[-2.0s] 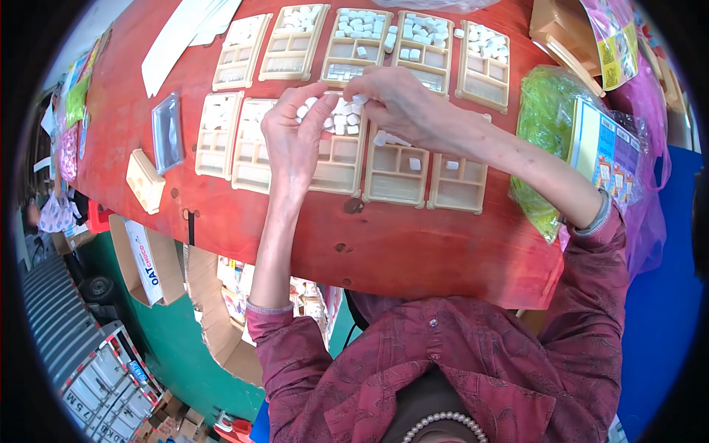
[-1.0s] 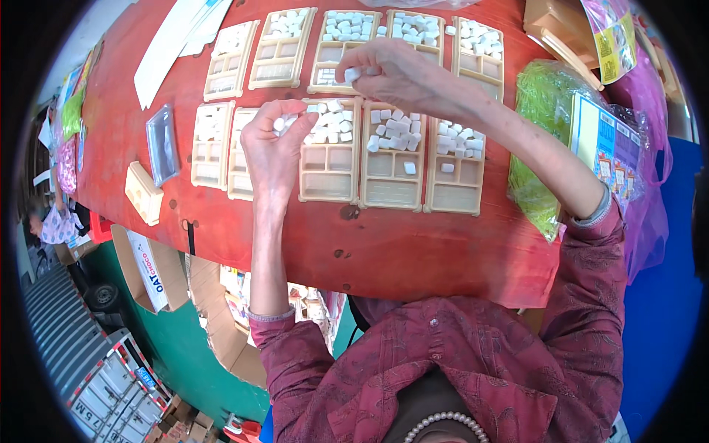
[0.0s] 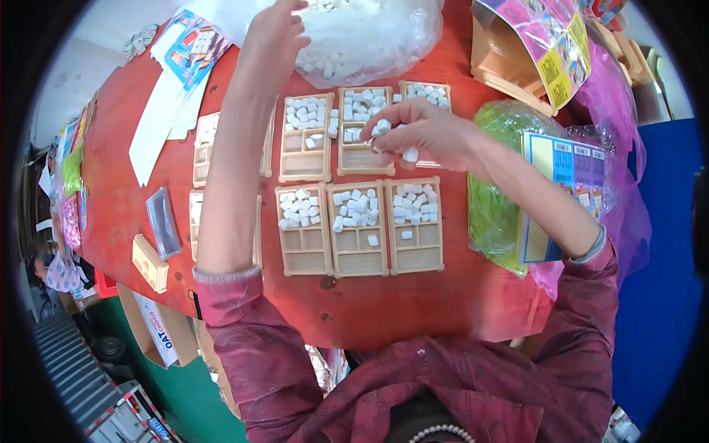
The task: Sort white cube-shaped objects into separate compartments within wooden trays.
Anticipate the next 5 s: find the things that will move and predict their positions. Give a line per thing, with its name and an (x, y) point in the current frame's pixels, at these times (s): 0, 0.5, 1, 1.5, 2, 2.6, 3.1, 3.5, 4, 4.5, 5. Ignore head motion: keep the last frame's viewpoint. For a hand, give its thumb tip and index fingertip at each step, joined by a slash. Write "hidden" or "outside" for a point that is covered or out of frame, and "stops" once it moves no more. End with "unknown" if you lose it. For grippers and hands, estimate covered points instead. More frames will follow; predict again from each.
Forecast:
handful of white cubes: (388, 133) (372, 155) (353, 200) (352, 207) hidden hidden hidden hidden hidden hidden hidden
left hand: outside/(299, 7) (309, 220)/(288, 183) (340, 248)/(310, 197) (369, 254)/(341, 200) (380, 256)/(349, 199) (377, 256)/(347, 200) unknown
right hand: (373, 146)/(363, 142) (356, 170)/(353, 173) (360, 203)/(356, 195) (374, 213)/(376, 203) (335, 68)/(340, 67) (363, 140)/(358, 127) (358, 197)/(363, 191) (372, 188)/(374, 181) (382, 200)/(382, 194) (391, 210)/(391, 203) (387, 209)/(392, 203)

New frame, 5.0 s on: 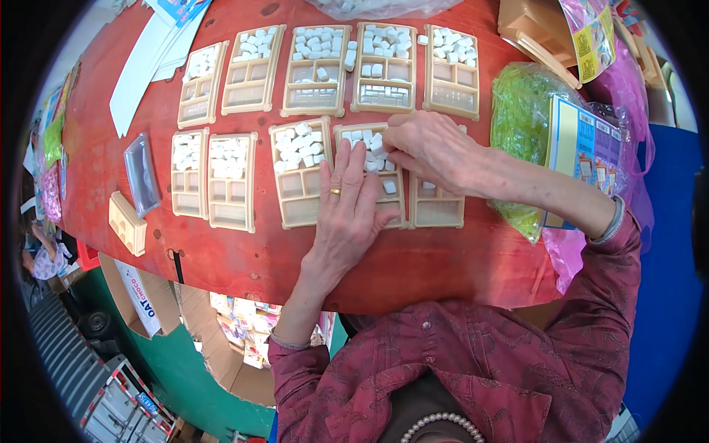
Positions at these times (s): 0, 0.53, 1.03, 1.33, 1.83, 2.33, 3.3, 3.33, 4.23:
left hand: (401, 210)/(373, 171) (397, 210)/(369, 166) (396, 210)/(367, 173) (393, 207)/(365, 174) (382, 203)/(365, 172) (370, 198)/(361, 170) (397, 213)/(369, 154) (397, 213)/(369, 153) (423, 211)/(423, 145)
right hand: (398, 156)/(404, 150) (404, 161)/(405, 156) (395, 157)/(402, 150) (387, 161)/(391, 153) (394, 178)/(396, 171) (404, 150)/(400, 142) (397, 205)/(384, 153) (397, 203)/(382, 152) (441, 196)/(432, 146)

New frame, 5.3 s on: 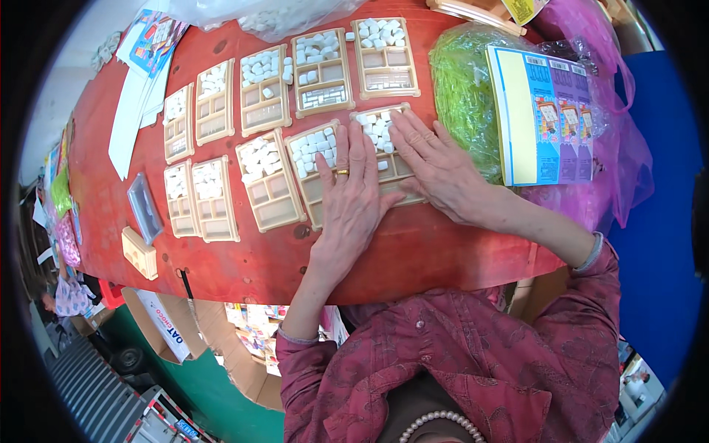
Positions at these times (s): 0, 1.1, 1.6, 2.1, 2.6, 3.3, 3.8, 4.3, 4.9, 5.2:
left hand: (395, 198)/(367, 137) (397, 197)/(371, 135) (392, 194)/(365, 133) (407, 199)/(378, 139) (358, 177)/(336, 123) (382, 188)/(367, 145) (396, 198)/(378, 140) (390, 195)/(372, 139) stops
right hand: (410, 180)/(394, 129) (403, 186)/(388, 135) (408, 190)/(389, 145) (407, 182)/(389, 130) (410, 171)/(398, 145) (397, 153)/(400, 144) (409, 128)/(410, 123) (404, 160)/(386, 147) (403, 142)/(384, 128) (406, 143)/(389, 129)

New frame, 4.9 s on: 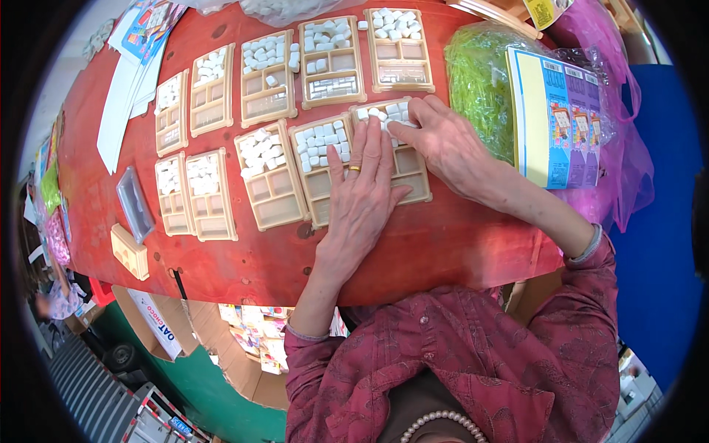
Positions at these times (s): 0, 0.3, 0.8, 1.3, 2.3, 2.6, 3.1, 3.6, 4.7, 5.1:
left hand: (398, 191)/(385, 133) (399, 191)/(386, 134) (400, 192)/(387, 136) (352, 187)/(335, 137) (332, 72)/(310, 34) (342, 80)/(319, 39) (341, 80)/(314, 40) (346, 81)/(323, 36) (352, 83)/(326, 40) (334, 83)/(314, 46)
right hand: (416, 139)/(396, 124) (419, 140)/(401, 125) (432, 105)/(421, 95) (385, 29)/(383, 21) (335, 24)/(339, 20) (331, 25)/(328, 22) (331, 27)/(329, 23) (328, 26)/(326, 19) (351, 38)/(354, 34) (352, 43)/(357, 37)

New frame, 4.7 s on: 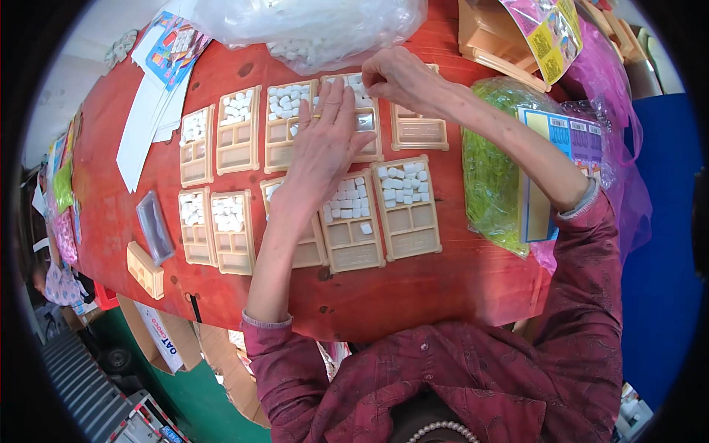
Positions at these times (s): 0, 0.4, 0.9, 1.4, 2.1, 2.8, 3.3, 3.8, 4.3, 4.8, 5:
wooden compartment tray: (289, 125) (289, 125) (289, 125) (290, 129) (279, 130) (267, 139) stops
left hand: (373, 137)/(349, 92) (356, 136)/(338, 97) (293, 135)/(292, 129) (298, 131)/(298, 127) (222, 113)/(216, 109) (222, 119)/(219, 113) (217, 117)/(217, 104) (222, 113)/(222, 102) (228, 124)/(226, 110) (267, 135)/(240, 109) (261, 133)/(234, 109)
right hand: (373, 90)/(376, 85) (374, 96)/(378, 90) (329, 111)/(326, 98) (324, 114)/(321, 109) (322, 114)/(320, 111) (261, 96)/(275, 96) (241, 106)/(239, 92) (254, 101)/(256, 92) (258, 100)/(261, 94) (261, 102)/(261, 101) (263, 101)/(264, 101)

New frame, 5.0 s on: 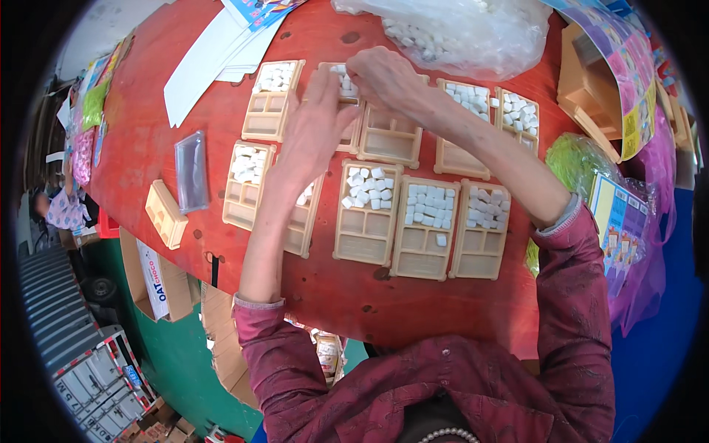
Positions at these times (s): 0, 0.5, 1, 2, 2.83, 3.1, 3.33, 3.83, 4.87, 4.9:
left hand: (354, 108)/(328, 73) (294, 102)/(262, 78) (296, 111)/(264, 83) unknown
right hand: (362, 76)/(362, 76) (296, 87)/(284, 77) (309, 102)/(293, 86) (312, 99)/(301, 94) (305, 86)/(296, 85) (312, 103)/(297, 94) (310, 100)/(296, 93) (333, 56)/(322, 55) (521, 128)/(519, 124) (524, 127)/(521, 121)

